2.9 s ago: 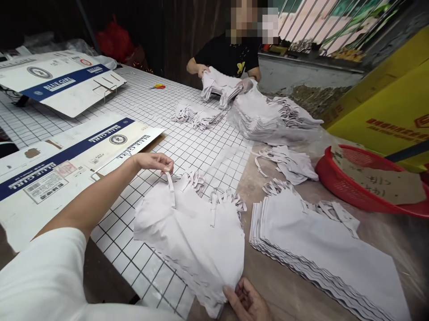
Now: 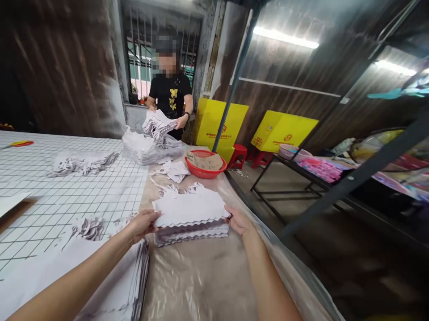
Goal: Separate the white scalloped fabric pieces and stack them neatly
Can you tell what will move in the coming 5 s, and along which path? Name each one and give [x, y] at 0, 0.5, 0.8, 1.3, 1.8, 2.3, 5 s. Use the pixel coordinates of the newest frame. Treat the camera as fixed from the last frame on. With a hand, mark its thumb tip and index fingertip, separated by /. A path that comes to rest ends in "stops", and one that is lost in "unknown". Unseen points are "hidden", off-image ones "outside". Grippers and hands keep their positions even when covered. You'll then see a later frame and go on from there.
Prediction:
white scalloped fabric piece: [191, 208] [190, 194] [189, 182] [188, 209] stops
white scalloped fabric piece: [80, 276] [80, 276] [80, 276] [80, 276] [30, 283] [5, 288] [200, 189]
left hand: [164, 213]/[163, 215] [162, 189]/[158, 192] [164, 179]/[159, 183] [168, 221]/[158, 226] outside outside [170, 180]/[166, 183]
right hand: [221, 206]/[222, 207] [217, 186]/[221, 187] [221, 176]/[223, 178] [221, 210]/[228, 215] [123, 280]/[133, 280] [132, 277]/[145, 288] [228, 189]/[230, 191]

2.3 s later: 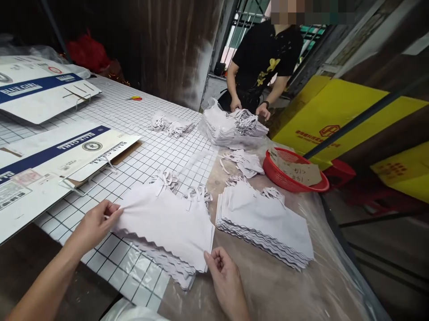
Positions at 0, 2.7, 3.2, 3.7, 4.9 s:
white scalloped fabric piece: [168, 221] [318, 213] [299, 187] [279, 217] [268, 220]
left hand: [122, 210]/[111, 217] [264, 178]/[259, 180] [257, 164]/[254, 165] [248, 212]/[231, 211] [163, 184]/[158, 178]
right hand: [206, 249]/[211, 264] [346, 228]/[351, 232] [345, 202]/[339, 202] [310, 236]/[317, 247] [246, 238]/[241, 237]

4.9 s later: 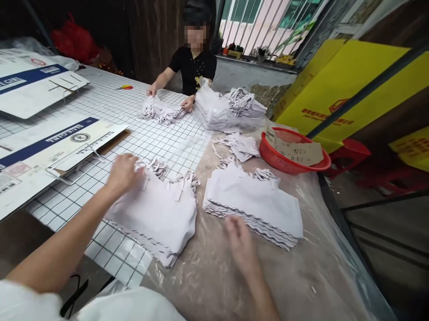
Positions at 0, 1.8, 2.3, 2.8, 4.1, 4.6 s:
white scalloped fabric piece: [156, 210] [153, 258] [256, 127] [250, 163] [251, 198] [251, 198]
right hand: [227, 217]/[226, 217] [220, 267]/[207, 261] unknown

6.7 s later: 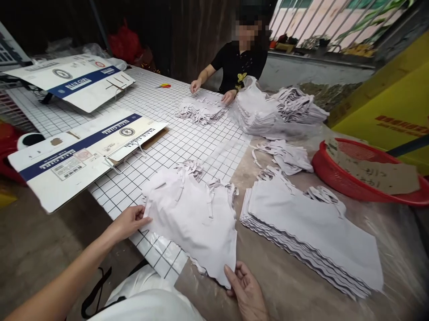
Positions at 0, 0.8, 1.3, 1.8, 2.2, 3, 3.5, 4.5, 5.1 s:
white scalloped fabric piece: [191, 223] [170, 241] [322, 137] [316, 178] [309, 215] [310, 223] stops
white scalloped fabric piece: hidden hidden [287, 244] [287, 244] [287, 244] [287, 244] [199, 210] [191, 212] [195, 215]
right hand: [224, 264]/[227, 268] [268, 312]/[250, 300] outside [389, 197]/[383, 195] [401, 254]/[400, 258] [372, 280]/[388, 297] [221, 246]/[225, 257] unknown

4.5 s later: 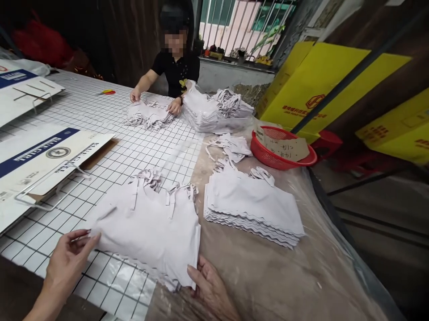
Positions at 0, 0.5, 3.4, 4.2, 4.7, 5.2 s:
white scalloped fabric piece: [147, 227] [138, 232] [268, 151] [253, 200] [251, 203] [251, 203]
left hand: [101, 232]/[87, 231] [93, 246]/[88, 247] [233, 133]/[233, 133] [230, 194]/[214, 192] [252, 178]/[246, 164] [255, 192]/[249, 185]

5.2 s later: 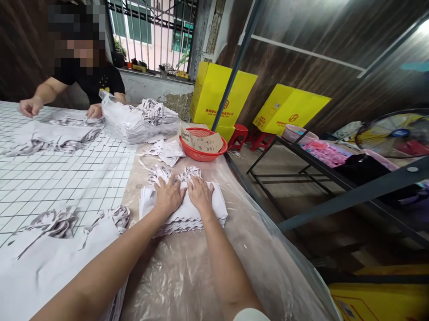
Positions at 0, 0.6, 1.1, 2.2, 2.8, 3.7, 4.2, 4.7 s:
white scalloped fabric piece: [57, 267] [57, 267] [57, 267] [32, 286] [31, 289] [31, 293] [39, 292] [44, 292]
left hand: [184, 188]/[181, 182] [180, 182]/[172, 172] [1, 250]/outside outside outside outside outside outside
right hand: [189, 181]/[190, 176] [186, 181]/[189, 175] [128, 259]/[142, 256] [102, 285]/[106, 279] [106, 275]/[119, 278] [91, 302]/[101, 292] [99, 309]/[103, 293] unknown

